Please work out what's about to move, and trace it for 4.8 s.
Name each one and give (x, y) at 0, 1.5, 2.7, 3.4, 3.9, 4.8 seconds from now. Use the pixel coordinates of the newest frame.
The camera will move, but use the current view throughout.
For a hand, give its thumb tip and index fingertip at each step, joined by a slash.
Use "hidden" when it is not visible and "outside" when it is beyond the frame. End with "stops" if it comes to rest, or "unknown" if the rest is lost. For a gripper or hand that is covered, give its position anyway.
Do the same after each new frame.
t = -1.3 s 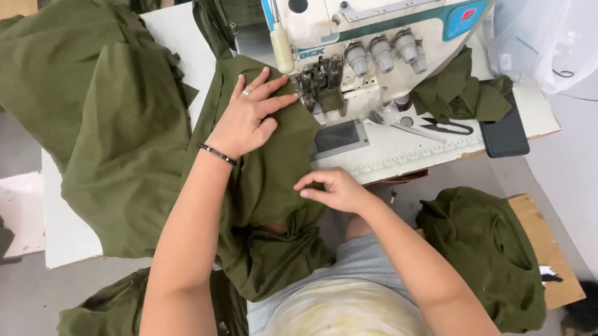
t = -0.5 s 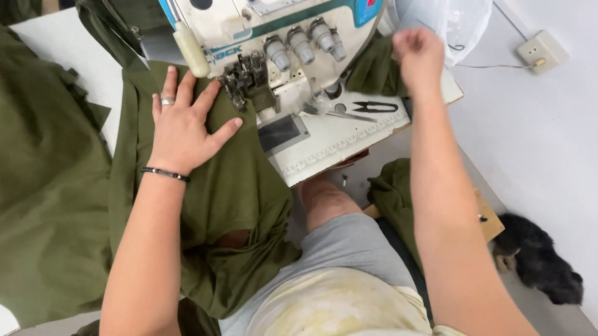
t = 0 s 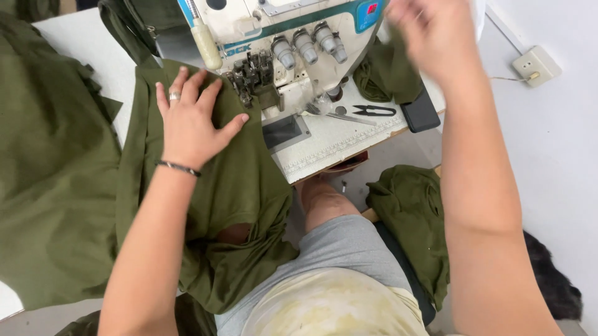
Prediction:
olive green T-shirt: (220, 182) (199, 184) (204, 153) (209, 163) (200, 191) (219, 196)
olive green fabric strip: (400, 51) (262, 175) (239, 172) (248, 191) (184, 119) (250, 167)
left hand: (245, 116)/(220, 82) (252, 166)/(247, 167) (272, 201)/(265, 198) (235, 217)/(234, 218) (176, 211)/(170, 192) (239, 148)/(225, 138)
right hand: (403, 8)/(394, 15) (266, 155)/(255, 131) (270, 168)/(275, 148) (277, 161)/(268, 158) (249, 127)/(251, 124) (242, 180)/(262, 122)

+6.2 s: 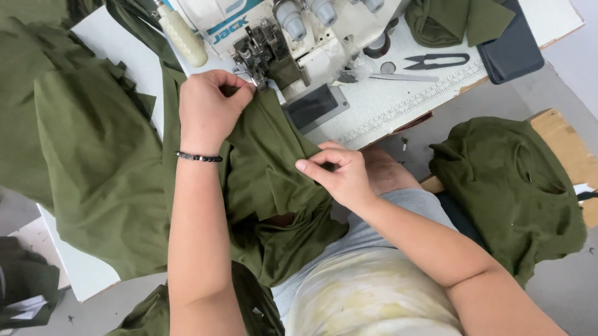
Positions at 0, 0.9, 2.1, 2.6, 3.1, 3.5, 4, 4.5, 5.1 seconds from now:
olive green T-shirt: (257, 182) (224, 175) (216, 150) (207, 149) (233, 176) (218, 155) (224, 163) (215, 155) (219, 153)
left hand: (248, 91)/(245, 91) (98, 170)/(88, 171) (305, 178)/(298, 175) (283, 119)/(277, 120) (241, 148)/(218, 143) (283, 173)/(276, 173) (284, 210)/(283, 205) (309, 180)/(298, 185) (310, 176)/(309, 171)
right hand: (301, 165)/(306, 169) (296, 202)/(277, 167) (305, 158)/(295, 155) (301, 167)/(306, 177) (289, 240)/(288, 250) (287, 131)/(288, 120) (294, 140)/(293, 143) (283, 124)/(279, 125) (312, 158)/(301, 150)

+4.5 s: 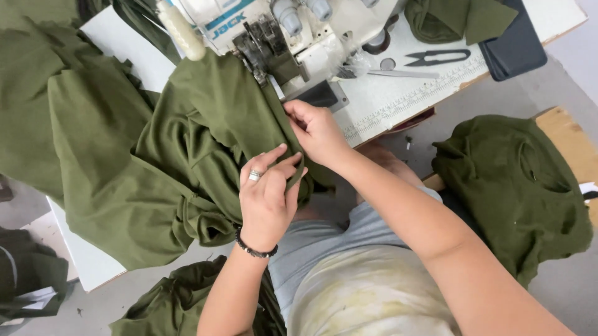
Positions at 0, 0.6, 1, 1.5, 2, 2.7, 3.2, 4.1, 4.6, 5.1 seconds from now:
olive green T-shirt: (215, 145) (219, 143) (215, 143) (216, 142) (209, 142) (226, 151) (237, 161) (488, 190) (340, 148) (225, 196)
left hand: (306, 170)/(295, 175) (307, 167)/(306, 162) (308, 166)/(310, 163) (318, 171)/(310, 165) (267, 135)/(272, 128) (254, 116)/(229, 71) (311, 94)/(307, 99) (407, 208)/(380, 212) (210, 203)/(204, 237) (137, 125)/(114, 135)
right hand: (282, 116)/(278, 117) (310, 149)/(300, 141) (318, 167)/(316, 132) (315, 154)/(315, 135) (306, 157)/(306, 146) (276, 99)/(294, 97) (332, 118)/(319, 91) (496, 85)/(502, 58) (541, 19)/outside (297, 52)/(284, 45)

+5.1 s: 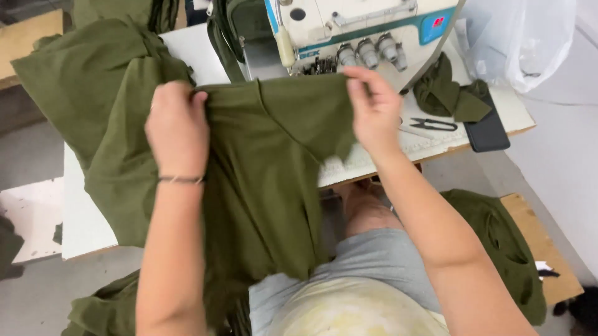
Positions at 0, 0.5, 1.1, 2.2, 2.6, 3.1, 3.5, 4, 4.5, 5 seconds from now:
olive green T-shirt: (262, 173) (284, 147) (284, 143) (283, 152) (290, 154) (297, 149) (296, 149) (279, 147) (245, 127) (241, 132)
left hand: (207, 100)/(191, 100) (275, 92)/(271, 73) (268, 88)/(268, 90) (291, 104)/(282, 103) (295, 103)/(288, 105) (292, 97)/(287, 101) (287, 86)/(282, 89) (235, 168)/(231, 157) (298, 107)/(300, 102) (304, 107)/(304, 109)
right hand: (353, 77)/(347, 70) (298, 151)/(318, 125) (305, 150)/(312, 136) (304, 143)/(311, 159) (319, 144)/(330, 169) (328, 127)/(339, 147) (317, 126)/(335, 145) (310, 115)/(317, 136) (302, 137)/(310, 142) (295, 164)/(306, 170)

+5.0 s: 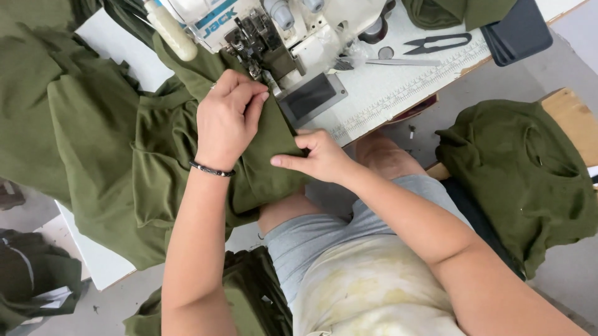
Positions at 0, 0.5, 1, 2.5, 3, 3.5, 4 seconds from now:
olive green T-shirt: (196, 149) (202, 150) (201, 146) (255, 214) (242, 187) (226, 149) (209, 149)
left hand: (262, 92)/(263, 94) (266, 99)/(267, 94) (279, 112)/(289, 94) (270, 271)/(258, 262) (270, 279)/(241, 272) (253, 223)/(238, 215) (216, 193)/(201, 185)
right hand: (274, 163)/(289, 164) (295, 166)/(301, 174) (300, 150)/(310, 163) (367, 259)/(373, 260) (370, 262)/(378, 253) (334, 186)/(333, 181) (312, 151)/(308, 142)

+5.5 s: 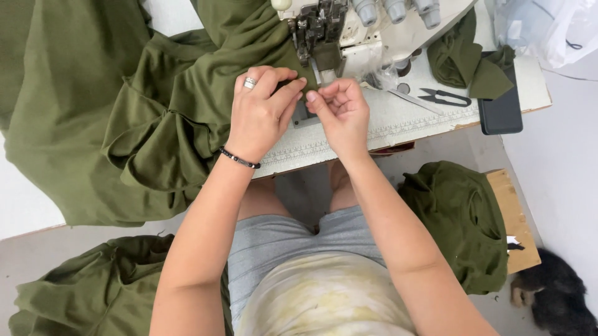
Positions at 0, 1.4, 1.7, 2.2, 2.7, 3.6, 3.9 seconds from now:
olive green T-shirt: (192, 107) (202, 85) (202, 85) (202, 85) (202, 85) (207, 83) (208, 82)
small white label: hidden hidden hidden (373, 159) (311, 139) hidden hidden
left hand: (299, 89)/(301, 80) (257, 160)/(257, 161) (257, 162)/(256, 163) (328, 168)/(311, 119) (293, 137)/(300, 138) (293, 105)/(285, 110) (291, 103)/(285, 111)
right hand: (310, 96)/(325, 93) (537, 16)/(534, 14) (597, 0)/(594, 16) (370, 132)/(357, 133) (319, 126)/(321, 106) (311, 89)/(307, 88) (313, 87)/(311, 88)

